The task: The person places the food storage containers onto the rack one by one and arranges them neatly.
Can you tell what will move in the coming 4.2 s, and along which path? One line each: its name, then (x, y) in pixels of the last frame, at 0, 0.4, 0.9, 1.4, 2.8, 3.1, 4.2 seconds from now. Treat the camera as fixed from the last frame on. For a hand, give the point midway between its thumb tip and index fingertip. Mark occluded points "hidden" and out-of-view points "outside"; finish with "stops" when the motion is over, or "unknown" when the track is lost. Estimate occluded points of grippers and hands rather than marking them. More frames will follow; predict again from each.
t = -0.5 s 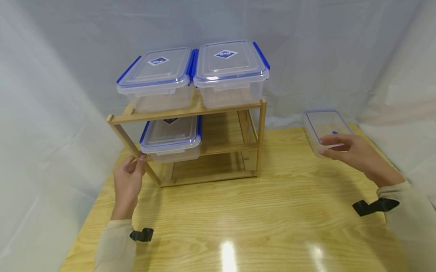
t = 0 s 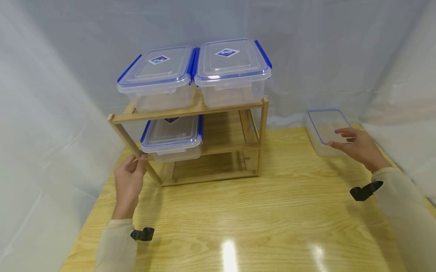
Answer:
clear food container with thin blue rim and blue lid vent: (331, 131) (331, 131) (331, 131) (329, 134) (319, 135) (315, 136) (322, 162)
right hand: (321, 137) (327, 132) (334, 131) (332, 134) (329, 137) (325, 138) (338, 170)

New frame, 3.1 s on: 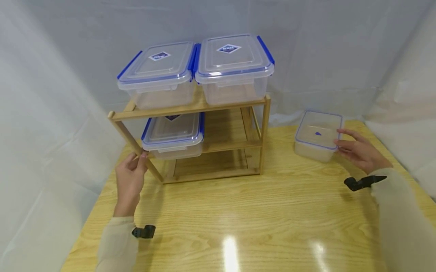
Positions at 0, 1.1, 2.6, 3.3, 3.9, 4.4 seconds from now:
clear food container with thin blue rim and blue lid vent: (318, 134) (325, 161) (262, 184) (250, 173) (242, 161) (237, 150)
right hand: (328, 136) (341, 169) (283, 185) (271, 175) (261, 164) (255, 150)

